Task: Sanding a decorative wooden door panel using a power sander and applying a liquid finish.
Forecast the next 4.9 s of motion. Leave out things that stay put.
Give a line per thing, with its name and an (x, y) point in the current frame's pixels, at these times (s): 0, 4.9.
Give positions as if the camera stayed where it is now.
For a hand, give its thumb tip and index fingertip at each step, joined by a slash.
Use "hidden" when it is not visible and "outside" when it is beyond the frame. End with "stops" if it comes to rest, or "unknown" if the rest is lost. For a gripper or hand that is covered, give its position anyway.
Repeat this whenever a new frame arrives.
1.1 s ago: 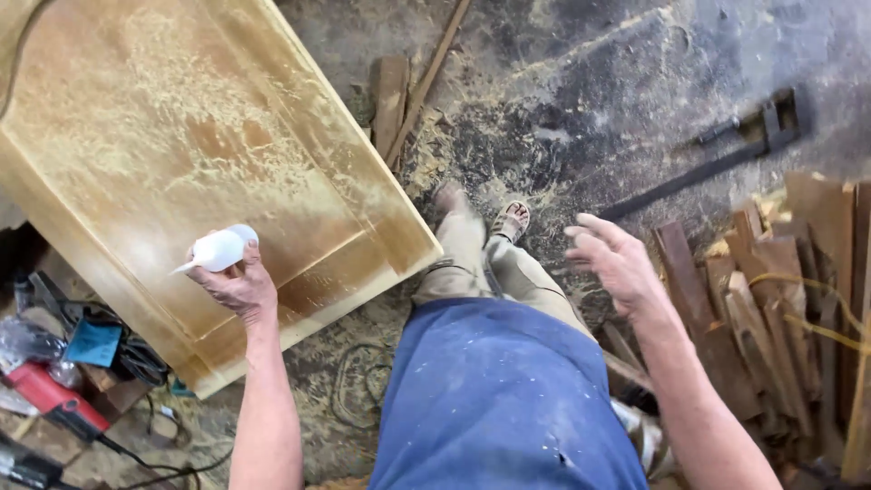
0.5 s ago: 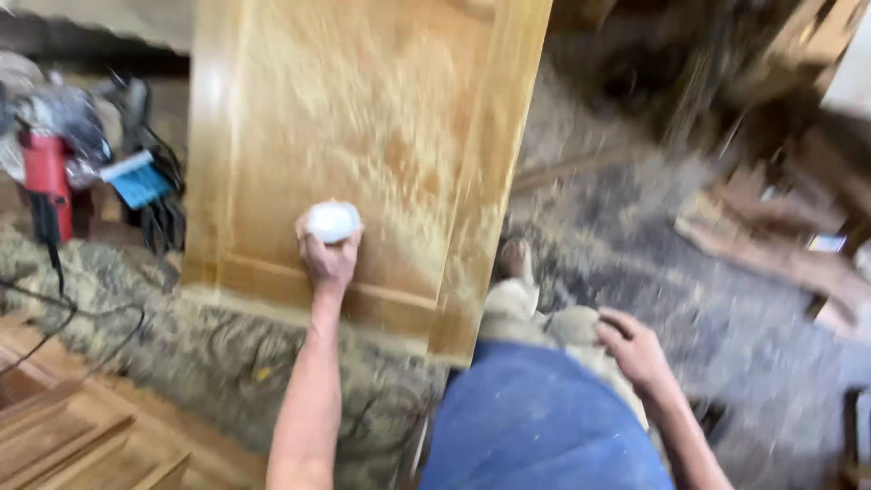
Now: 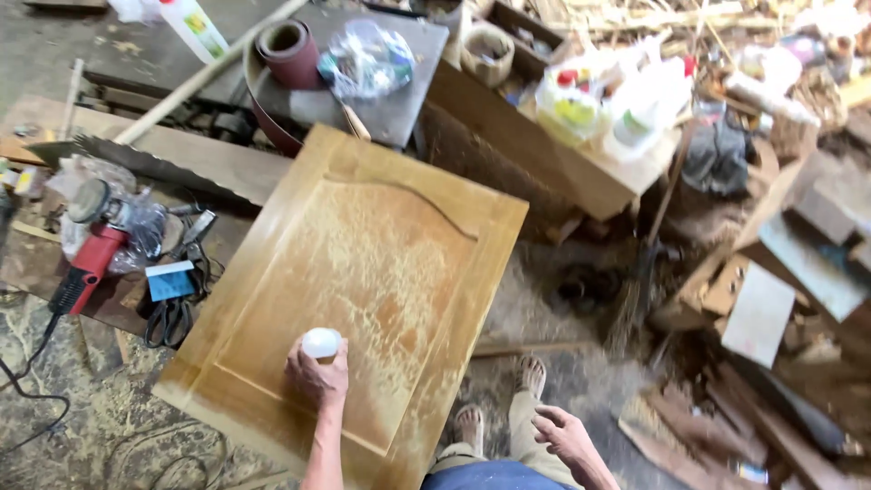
small white squeeze bottle with thin nozzle: (321, 343) (506, 409)
left hand: (345, 341)/(308, 338) (507, 388)/(502, 419)
right hand: (534, 418)/(531, 411) (395, 203)/(398, 203)

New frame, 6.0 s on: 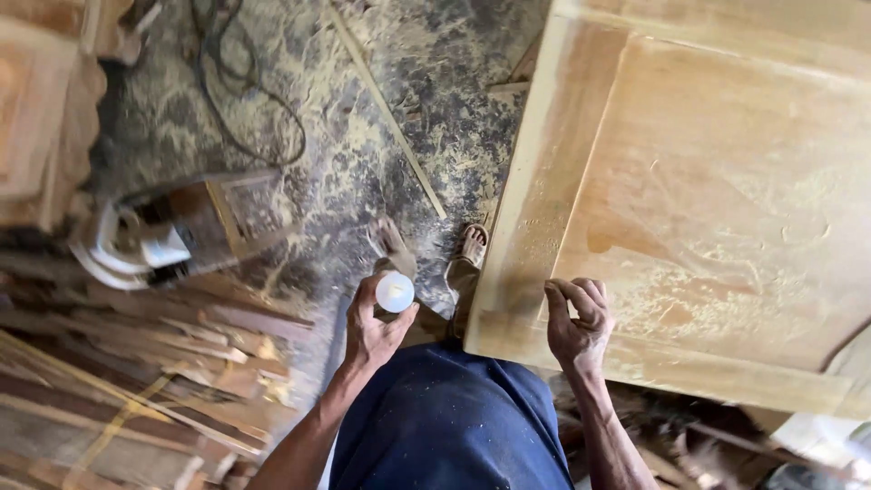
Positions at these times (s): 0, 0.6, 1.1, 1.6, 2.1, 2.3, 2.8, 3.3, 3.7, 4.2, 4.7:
small white squeeze bottle with thin nozzle: (395, 294) (336, 185) (356, 155) (394, 94) outside outside outside outside outside outside outside
left hand: (415, 305)/(391, 273) (349, 206)/(343, 166) (367, 181)/(366, 137) (402, 128)/(405, 79) outside outside outside outside outside outside outside
right hand: (550, 282)/(550, 286) (508, 226)/(509, 228) (468, 245)/(459, 251) (477, 194)/(475, 192) (508, 57)/(557, 59) (490, 66)/(552, 63) (485, 105)/(534, 92) (500, 30)/(561, 14) outside outside (523, 33)/(585, 22)

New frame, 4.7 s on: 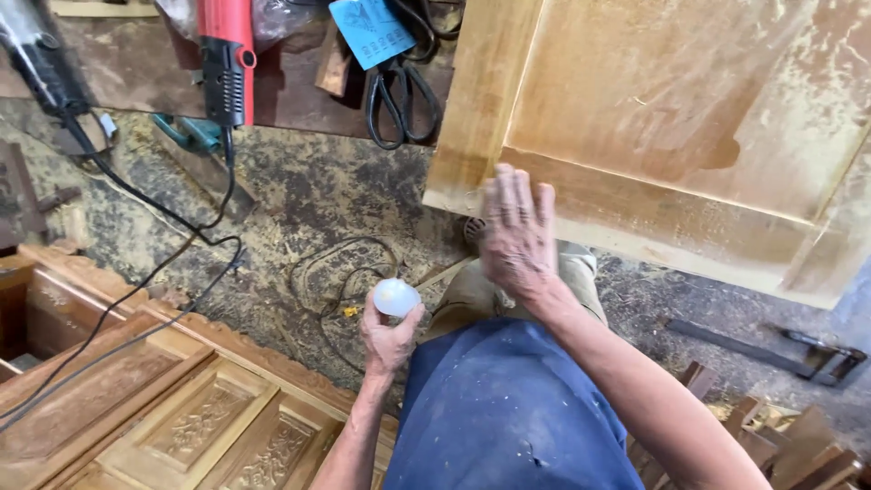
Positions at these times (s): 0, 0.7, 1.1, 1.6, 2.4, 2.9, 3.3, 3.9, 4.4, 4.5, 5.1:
small white squeeze bottle with thin nozzle: (395, 298) (397, 305) (406, 302) (419, 304) (416, 283) (451, 280) (528, 300) (592, 306) (616, 304) (611, 303) (499, 299)
left hand: (425, 308)/(392, 286) (425, 318)/(396, 291) (432, 315)/(402, 293) (448, 317)/(414, 286) (441, 300)/(407, 269) (477, 299)/(449, 269) (529, 323)/(521, 272) (595, 328)/(598, 281) (617, 321)/(626, 274) (614, 321)/(621, 275) (507, 316)/(497, 268)
right hand: (487, 230)/(487, 183) (441, 234)/(422, 185) (552, 262)/(590, 208) (475, 242)/(461, 205) (608, 280)/(644, 226) (634, 282)/(716, 260) (627, 291)/(676, 256) (735, 304)/(805, 285) (735, 305)/(801, 283) (733, 307)/(799, 283) (742, 312)/(809, 287)

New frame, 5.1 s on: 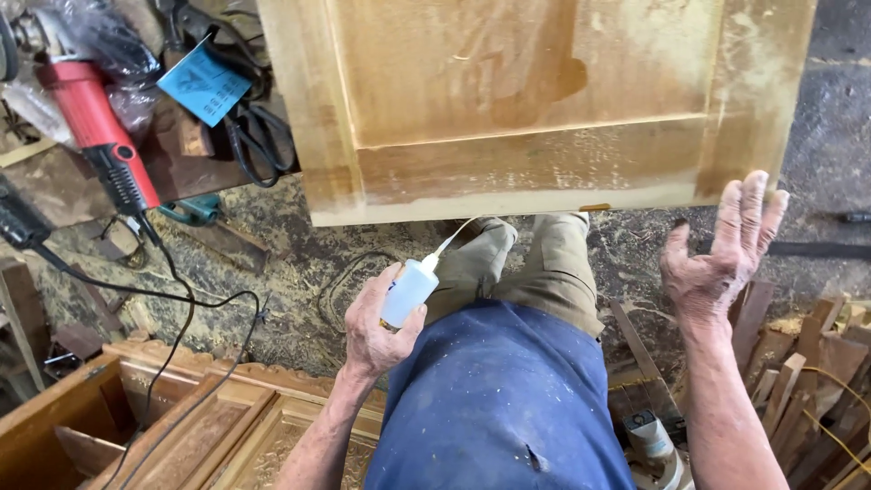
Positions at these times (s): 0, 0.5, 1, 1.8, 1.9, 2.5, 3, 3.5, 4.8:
small white squeeze bottle with thin nozzle: (407, 293) (389, 297) (365, 304) (325, 313) (320, 314) (301, 318) (290, 315) (313, 282) (540, 65)
left hand: (422, 307)/(395, 264) (404, 309)/(375, 270) (380, 316)/(350, 279) (342, 321)/(307, 294) (338, 322)/(302, 295) (319, 322)/(280, 300) (306, 321)/(273, 301) (335, 296)/(273, 261) (558, 70)/(512, 37)
right hand: (688, 227)/(738, 180) (690, 229)/(738, 180) (690, 228)/(738, 181) (695, 227)/(740, 183) (698, 225)/(738, 182) (699, 228)/(742, 182) (698, 233)/(736, 181) (646, 229)/(690, 188) (705, 196)/(707, 200)

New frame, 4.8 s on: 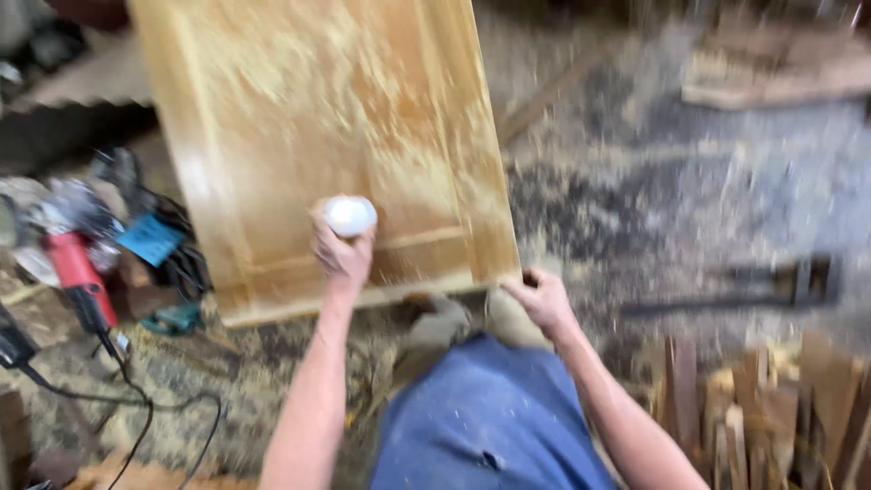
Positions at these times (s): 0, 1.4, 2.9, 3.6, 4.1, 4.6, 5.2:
small white squeeze bottle with thin nozzle: (348, 216) (318, 148) hidden (396, 155) (319, 42) (588, 204) (527, 341)
left hand: (368, 216)/(319, 206) (335, 130)/(308, 162) unknown
right hand: (502, 283)/(511, 285) (600, 12)/(596, 9) outside unknown

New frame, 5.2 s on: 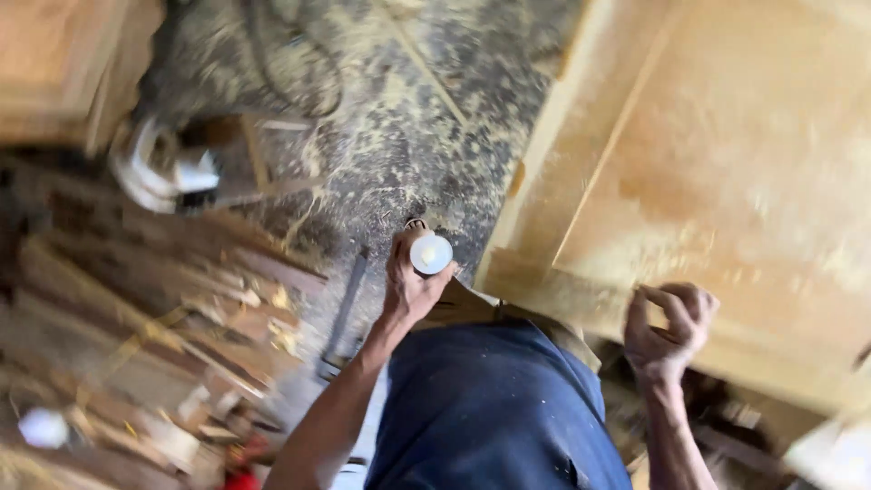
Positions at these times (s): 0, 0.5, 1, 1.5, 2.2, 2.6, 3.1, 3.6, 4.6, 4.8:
small white squeeze bottle with thin nozzle: (430, 255) (368, 238) (359, 250) (359, 257) (343, 257) (345, 256) (353, 257) (361, 262) (387, 278) (387, 278)
left hand: (451, 265)/(424, 236) (387, 254)/(374, 219) (379, 267)/(364, 231) (377, 276)/(363, 241) (364, 275)/(349, 241) (366, 274)/(352, 239) (367, 279)/(353, 243) (370, 281)/(365, 238) (386, 293)/(399, 257) (386, 290)/(400, 256)
right hand: (639, 291)/(639, 294) (491, 281)/(490, 280) (474, 294)/(487, 277) (475, 293)/(491, 261) (501, 294)/(487, 255) (494, 307)/(481, 266) (472, 288)/(483, 241) (460, 285)/(479, 250) (447, 320)/(459, 304) (447, 320)/(459, 304)

